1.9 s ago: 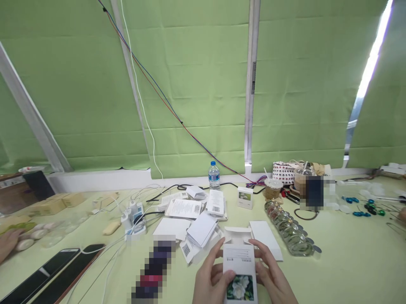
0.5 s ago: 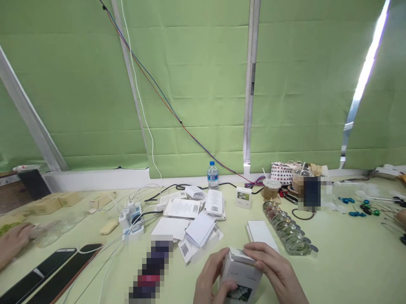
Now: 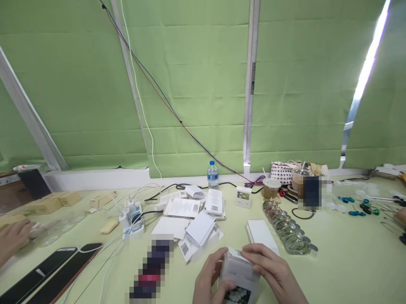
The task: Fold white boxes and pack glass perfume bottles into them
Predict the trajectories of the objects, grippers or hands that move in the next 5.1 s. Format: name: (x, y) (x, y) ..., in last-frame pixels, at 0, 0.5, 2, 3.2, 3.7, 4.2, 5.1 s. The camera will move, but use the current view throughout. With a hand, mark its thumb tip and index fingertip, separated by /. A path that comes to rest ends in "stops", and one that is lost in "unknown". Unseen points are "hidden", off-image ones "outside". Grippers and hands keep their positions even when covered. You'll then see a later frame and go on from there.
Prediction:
white carton with flower print: (239, 278) (238, 279) (241, 252) (251, 269) (242, 265) (242, 268) (224, 263)
left hand: (231, 280)/(226, 253) (231, 277)/(228, 253) (232, 269)/(227, 244) (240, 288)/(232, 270) (243, 287)/(232, 240) (245, 278)/(226, 251) (238, 265)/(212, 239)
right hand: (253, 263)/(240, 260) (256, 267)/(240, 262) (258, 258)/(255, 240) (264, 253)/(260, 249) (251, 281)/(243, 276) unknown

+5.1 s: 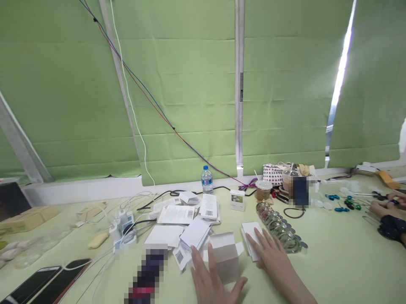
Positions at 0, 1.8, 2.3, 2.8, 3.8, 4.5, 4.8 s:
white carton with flower print: (225, 261) (225, 261) (225, 261) (225, 261) (214, 274) (217, 275) (219, 273)
plain white box insert: (254, 239) hidden hidden hidden (215, 251) (215, 260) (218, 253)

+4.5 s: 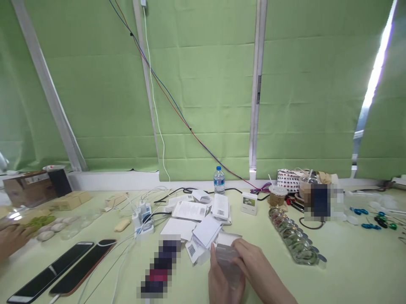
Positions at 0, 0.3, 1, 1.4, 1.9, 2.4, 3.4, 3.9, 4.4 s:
white carton with flower print: (228, 269) (230, 268) (244, 265) (247, 265) (248, 258) (242, 250) (243, 254) stops
plain white box insert: (227, 254) (230, 248) (245, 267) (248, 258) (248, 249) (244, 247) stops
round glass perfume bottle: (305, 254) (305, 254) (305, 254) (305, 254) (305, 254) (304, 249) (282, 276) stops
silver bottle cap: (322, 259) (322, 259) (322, 259) (322, 259) (322, 259) (322, 259) (322, 259) (320, 258) (304, 267)
left hand: (234, 265)/(209, 246) (235, 266)/(217, 250) (241, 264)/(241, 274) (240, 260)/(241, 260) (239, 252)/(238, 244) (239, 257)/(221, 237) unknown
right hand: (239, 255)/(231, 257) (243, 259)/(233, 256) (255, 261)/(251, 266) (259, 261)/(254, 267) (259, 252)/(255, 255) (304, 255)/(301, 246) (302, 269)/(301, 261) (317, 257)/(319, 259) (305, 268)/(296, 263)

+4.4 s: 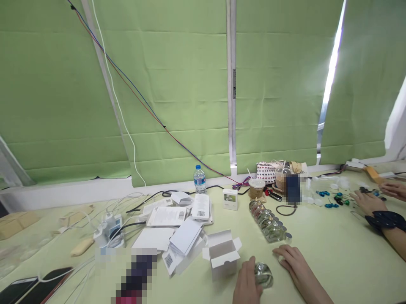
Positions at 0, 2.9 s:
silver bottle cap: (281, 258) (270, 262)
left hand: (250, 294)/(253, 260) (258, 278)/(266, 263)
right hand: (282, 258)/(274, 255) (271, 257)/(270, 255)

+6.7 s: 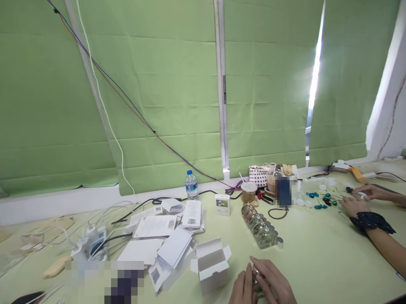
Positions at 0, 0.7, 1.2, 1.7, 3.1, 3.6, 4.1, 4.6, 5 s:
white carton with flower print: (213, 269) (213, 269) (213, 269) (224, 274) (223, 282) (223, 279) (222, 272) stops
plain white box insert: (213, 264) (213, 264) (213, 265) (224, 270) (223, 281) (224, 280) (222, 272) (225, 270) (225, 273)
round glass perfume bottle: (257, 283) (255, 281) (256, 273) (250, 253) (222, 272) (218, 271) (223, 270) stops
silver bottle cap: (255, 271) (255, 268) (266, 271) (266, 240) (222, 268) (221, 269) (225, 266) stops
right hand: (261, 278)/(251, 260) (260, 280)/(254, 255) (264, 276)/(258, 261) (260, 253)/(263, 233) (228, 284)/(220, 258) (223, 292)/(219, 274) (228, 289)/(224, 271) (239, 267)/(240, 260) (235, 271)/(238, 271)

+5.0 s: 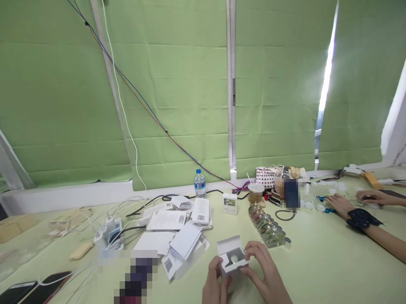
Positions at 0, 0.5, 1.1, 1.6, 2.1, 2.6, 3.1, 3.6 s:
right hand: (244, 264)/(247, 263) (247, 254)/(245, 256) (239, 250)/(242, 245) (241, 247)/(238, 232) (238, 261)/(233, 257) (237, 254)/(229, 255) (238, 258)/(229, 255) (242, 260)/(231, 260)

